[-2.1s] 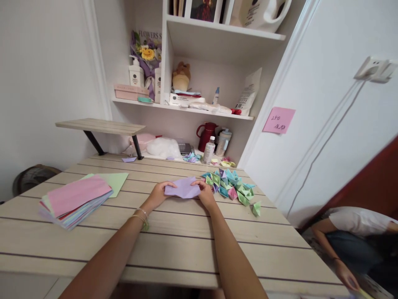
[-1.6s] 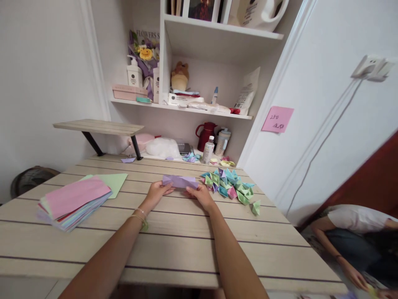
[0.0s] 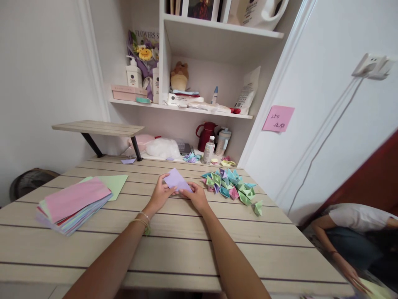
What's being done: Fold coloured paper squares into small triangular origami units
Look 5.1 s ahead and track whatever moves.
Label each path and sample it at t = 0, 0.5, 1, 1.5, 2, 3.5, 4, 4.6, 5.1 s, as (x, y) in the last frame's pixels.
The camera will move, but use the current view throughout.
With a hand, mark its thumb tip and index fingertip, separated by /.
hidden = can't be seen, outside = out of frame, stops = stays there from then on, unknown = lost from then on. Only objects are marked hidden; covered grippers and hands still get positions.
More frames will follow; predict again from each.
lavender origami paper: (177, 181) (174, 178) (175, 177) (179, 185) (180, 180) (181, 186) (183, 195) (179, 197) (184, 194)
left hand: (177, 188)/(169, 176) (176, 188)/(176, 184) (177, 185)/(178, 187) (179, 191)/(176, 178) (178, 189)/(177, 178) (177, 187)/(179, 184) (178, 187)/(178, 189) (177, 191)/(179, 189) (180, 193)/(179, 184)
right hand: (182, 191)/(184, 185) (184, 188)/(185, 187) (185, 189)/(186, 183) (186, 192)/(184, 180) (187, 186)/(187, 188) (186, 186)/(183, 184) (187, 192)/(183, 187) (184, 196)/(183, 194) (188, 187)/(190, 183)

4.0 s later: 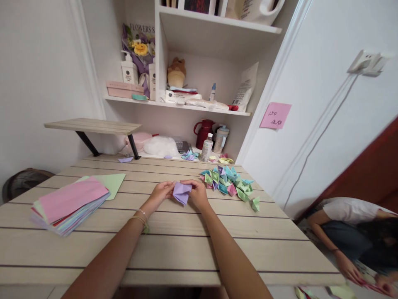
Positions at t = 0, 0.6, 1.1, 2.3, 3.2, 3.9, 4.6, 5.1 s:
lavender origami paper: (182, 193) (177, 195) (182, 192) (181, 190) (184, 180) (178, 184) (178, 186) (180, 195)
left hand: (176, 185)/(176, 187) (175, 189)/(177, 187) (178, 190)/(177, 182) (177, 188)/(174, 185) (176, 185)/(174, 183) (178, 190)/(175, 183) (176, 184)/(175, 179) (179, 191)/(179, 188)
right hand: (185, 189)/(182, 185) (183, 193)/(181, 192) (186, 185)/(188, 180) (186, 183)/(184, 180) (187, 183)/(185, 184) (182, 187)/(183, 183) (186, 188)/(185, 187) (185, 185)/(182, 179)

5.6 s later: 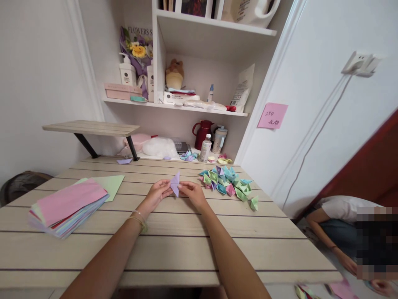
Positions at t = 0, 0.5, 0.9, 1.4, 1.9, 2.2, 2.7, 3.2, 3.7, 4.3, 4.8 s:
lavender origami paper: (175, 184) (176, 186) (176, 185) (179, 190) (175, 194) (176, 191) (180, 185) (179, 185) (179, 189) stops
left hand: (171, 185)/(170, 183) (173, 187)/(173, 184) (172, 186)/(172, 183) (175, 188)/(176, 185) (175, 190)/(174, 181) (175, 189)/(176, 185) (178, 193)/(176, 187) (174, 187)/(174, 185) (176, 188)/(175, 182) (177, 189)/(177, 185) (176, 189)/(179, 186)
right hand: (181, 188)/(179, 184) (179, 188)/(175, 185) (181, 186)/(176, 185) (181, 191)/(178, 187) (181, 200)/(178, 192) (177, 198)/(182, 185) (181, 188)/(184, 180) (186, 186)/(183, 184) (184, 186)/(184, 181) (183, 187)/(184, 184) (180, 193)/(181, 187)

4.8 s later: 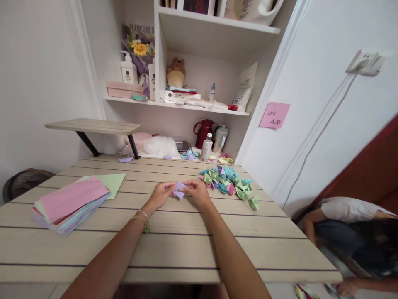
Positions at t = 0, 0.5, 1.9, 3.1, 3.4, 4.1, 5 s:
lavender origami paper: (180, 190) (180, 192) (178, 179) (179, 186) (175, 190) (177, 185) (180, 186)
right hand: (181, 191)/(182, 186) (182, 189)/(185, 182) (183, 183)/(182, 184) (182, 187)/(182, 185) stops

